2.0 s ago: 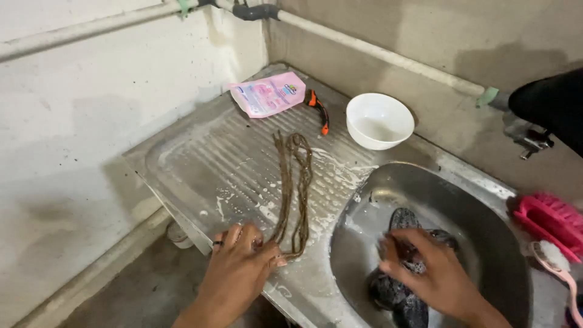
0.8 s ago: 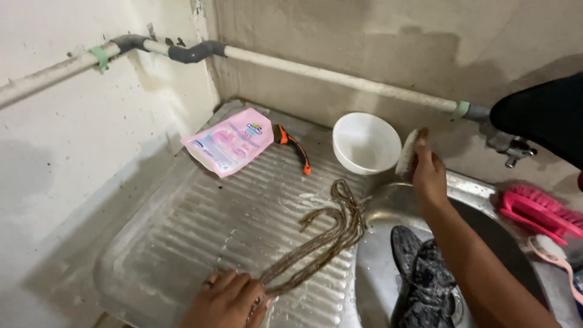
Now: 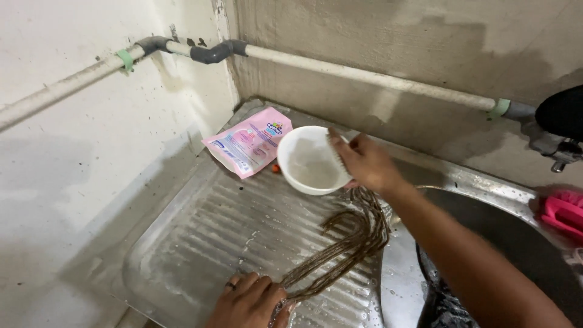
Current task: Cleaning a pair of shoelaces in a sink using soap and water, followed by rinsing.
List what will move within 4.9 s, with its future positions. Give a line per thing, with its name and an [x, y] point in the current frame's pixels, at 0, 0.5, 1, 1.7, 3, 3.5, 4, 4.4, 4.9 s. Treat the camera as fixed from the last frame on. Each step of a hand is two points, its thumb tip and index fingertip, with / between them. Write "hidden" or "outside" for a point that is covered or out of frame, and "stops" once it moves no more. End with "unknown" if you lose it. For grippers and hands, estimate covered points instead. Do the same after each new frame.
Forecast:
brown shoelaces: [346, 244] [359, 222] [323, 247] [335, 234] [346, 223] [328, 250] [338, 239] [340, 240] [329, 244]
white bowl: [315, 160] [299, 162] stops
wooden scrub brush: [343, 152] [318, 278] [365, 199] [347, 261] [317, 282] [356, 208] [392, 175] [398, 174] [366, 210]
left hand: [285, 305]/[276, 301] [293, 306]/[275, 307] [291, 310]/[275, 312] [293, 312]/[277, 323] [293, 317]/[281, 323] outside [292, 323]/[284, 323] [290, 321]/[281, 325] [281, 317]/[276, 319]
right hand: [333, 133]/[343, 152] [316, 301]/[313, 259] [358, 201]/[352, 183] [340, 261]/[340, 248] [319, 288]/[304, 263] [370, 201]/[344, 206] [381, 175]/[382, 174] [381, 180]/[387, 177] [377, 209]/[374, 211]

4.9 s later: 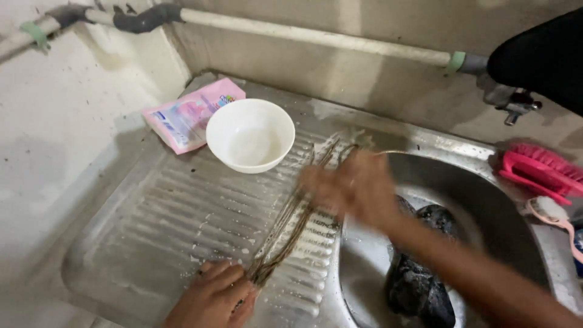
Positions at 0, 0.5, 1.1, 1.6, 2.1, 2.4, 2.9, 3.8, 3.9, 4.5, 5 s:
brown shoelaces: [293, 220] [300, 213] [300, 211] [305, 215] [310, 196] [299, 217] [296, 239] [317, 199] [303, 212] [304, 193] [308, 199]
wooden scrub brush: [323, 182] [321, 228] [366, 145] [359, 147] [293, 239] [334, 154] [297, 203] [297, 240] [350, 152] [309, 216] [318, 220]
left hand: [247, 298]/[242, 300] [246, 302]/[237, 308] [252, 304]/[244, 309] [257, 308]/[250, 308] [261, 305]/[252, 309] [265, 306]/[258, 308] [268, 309]/[262, 306] [260, 304]/[257, 306] stops
right hand: [335, 180]/[332, 182] [321, 212]/[323, 208] [363, 143]/[355, 143] [352, 153]/[346, 146] [332, 204]/[316, 214] [330, 159]/[326, 154] [303, 206]/[287, 193] [308, 244]/[306, 208] [358, 151]/[342, 127] [319, 204]/[324, 195] [318, 216]/[317, 207]

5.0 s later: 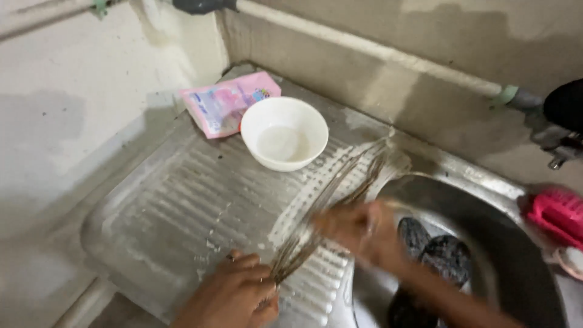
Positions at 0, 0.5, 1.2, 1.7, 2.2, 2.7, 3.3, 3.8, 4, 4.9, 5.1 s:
brown shoelaces: [326, 200] [314, 215] [330, 202] [316, 211] [314, 210] [331, 193] [316, 214] [311, 228] [315, 217] [320, 216] [311, 228]
wooden scrub brush: [336, 223] [360, 162] [301, 248] [367, 167] [362, 165] [304, 228] [365, 158] [332, 191] [356, 174] [372, 156] [342, 205]
left hand: [265, 295]/[255, 299] [272, 296]/[261, 301] [274, 295]/[267, 297] [281, 284]/[271, 283] [265, 277]/[269, 276] [271, 282]/[272, 284] [276, 281]/[273, 283] [282, 281]/[273, 283] [278, 284]/[271, 287] [281, 299]/[263, 299] [281, 302]/[264, 306]
right hand: [338, 219]/[337, 210] [369, 159]/[346, 169] [308, 237]/[309, 239] [362, 176]/[349, 170] [355, 178]/[354, 169] [320, 227]/[313, 214] [353, 169]/[352, 163] [343, 200]/[343, 209] [364, 194]/[343, 181] [368, 166]/[363, 163] [349, 204]/[349, 209]

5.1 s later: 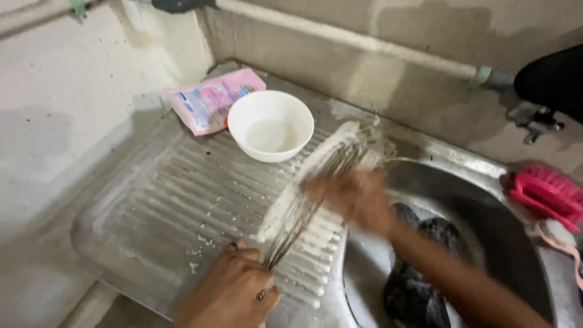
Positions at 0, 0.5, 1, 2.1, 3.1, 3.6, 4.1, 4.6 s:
brown shoelaces: [301, 217] [310, 198] [295, 226] [343, 202] [369, 182] [317, 223] [326, 180] [315, 203]
wooden scrub brush: [325, 190] [361, 136] [305, 198] [447, 268] [444, 269] [449, 271] [363, 221] [337, 155]
left hand: [274, 289]/[257, 294] [277, 285]/[261, 292] [275, 289]/[259, 294] [276, 150]/[298, 164] [394, 145]/[379, 133] [392, 166]/[378, 164] [291, 229]/[290, 231] [285, 242]/[285, 239]
right hand: [332, 189]/[332, 194] [359, 143]/[359, 136] [319, 202]/[314, 191] [452, 280]/[452, 263] [452, 281]/[452, 264] [455, 286]/[454, 268] [363, 237]/[365, 213] [331, 161]/[325, 150]

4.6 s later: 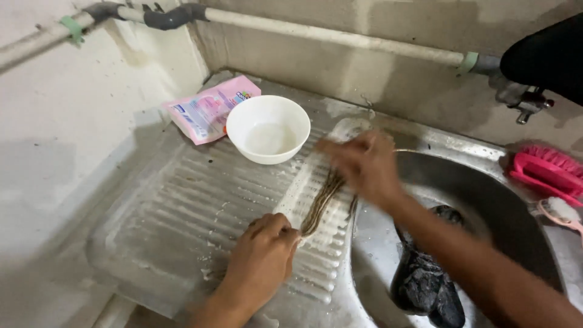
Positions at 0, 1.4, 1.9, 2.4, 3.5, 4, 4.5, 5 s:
brown shoelaces: [321, 202] [324, 195] [318, 195] [322, 191] [323, 191] [315, 200] [316, 198] [327, 188]
wooden scrub brush: [339, 153] [355, 149] [345, 151] [361, 146] [370, 135] [338, 155] [352, 158] [457, 235]
left hand: [294, 242]/[295, 240] [297, 240]/[296, 238] [295, 240]/[293, 241] [294, 238]/[293, 244] [293, 238]/[296, 243] [294, 238]/[296, 243] [294, 239]/[295, 245] [301, 231]/[286, 231]
right hand: [333, 159]/[326, 149] [351, 154]/[357, 154] [347, 167]/[346, 150] [372, 139]/[359, 136] [358, 149]/[366, 141] [341, 170]/[338, 166] [355, 172]/[355, 169] [458, 247]/[453, 224]

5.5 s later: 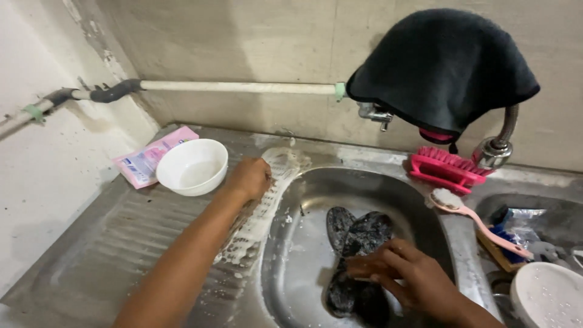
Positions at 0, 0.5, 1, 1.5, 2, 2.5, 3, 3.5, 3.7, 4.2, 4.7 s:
brown shoelaces: [251, 208] [253, 202] [247, 206] [249, 202] [240, 147] [234, 220] [233, 218] [226, 216] [226, 215] [231, 223] [237, 195]
wooden scrub brush: [366, 266] [365, 268] [365, 267] [365, 266] [366, 266] [367, 261] [288, 243] [257, 172] [243, 168] [247, 170] [216, 216]
left hand: [265, 181]/[268, 182] [270, 183]/[263, 183] [264, 180]/[254, 178] [267, 173]/[258, 167] [206, 59]/[200, 71] [181, 273]/[184, 251] [208, 270]/[204, 263] [197, 265]/[204, 268] [199, 266]/[205, 268] [204, 270]/[209, 279] [192, 277]/[193, 285]
right hand: [375, 276]/[370, 261] [372, 275]/[372, 264] [371, 276]/[365, 260] [373, 276]/[367, 259] [373, 278]/[367, 259] [377, 274]/[369, 255] [292, 256]/[290, 236] [256, 184]/[255, 174] [245, 178]/[243, 169] [248, 174]/[257, 172] [231, 210]/[233, 204]

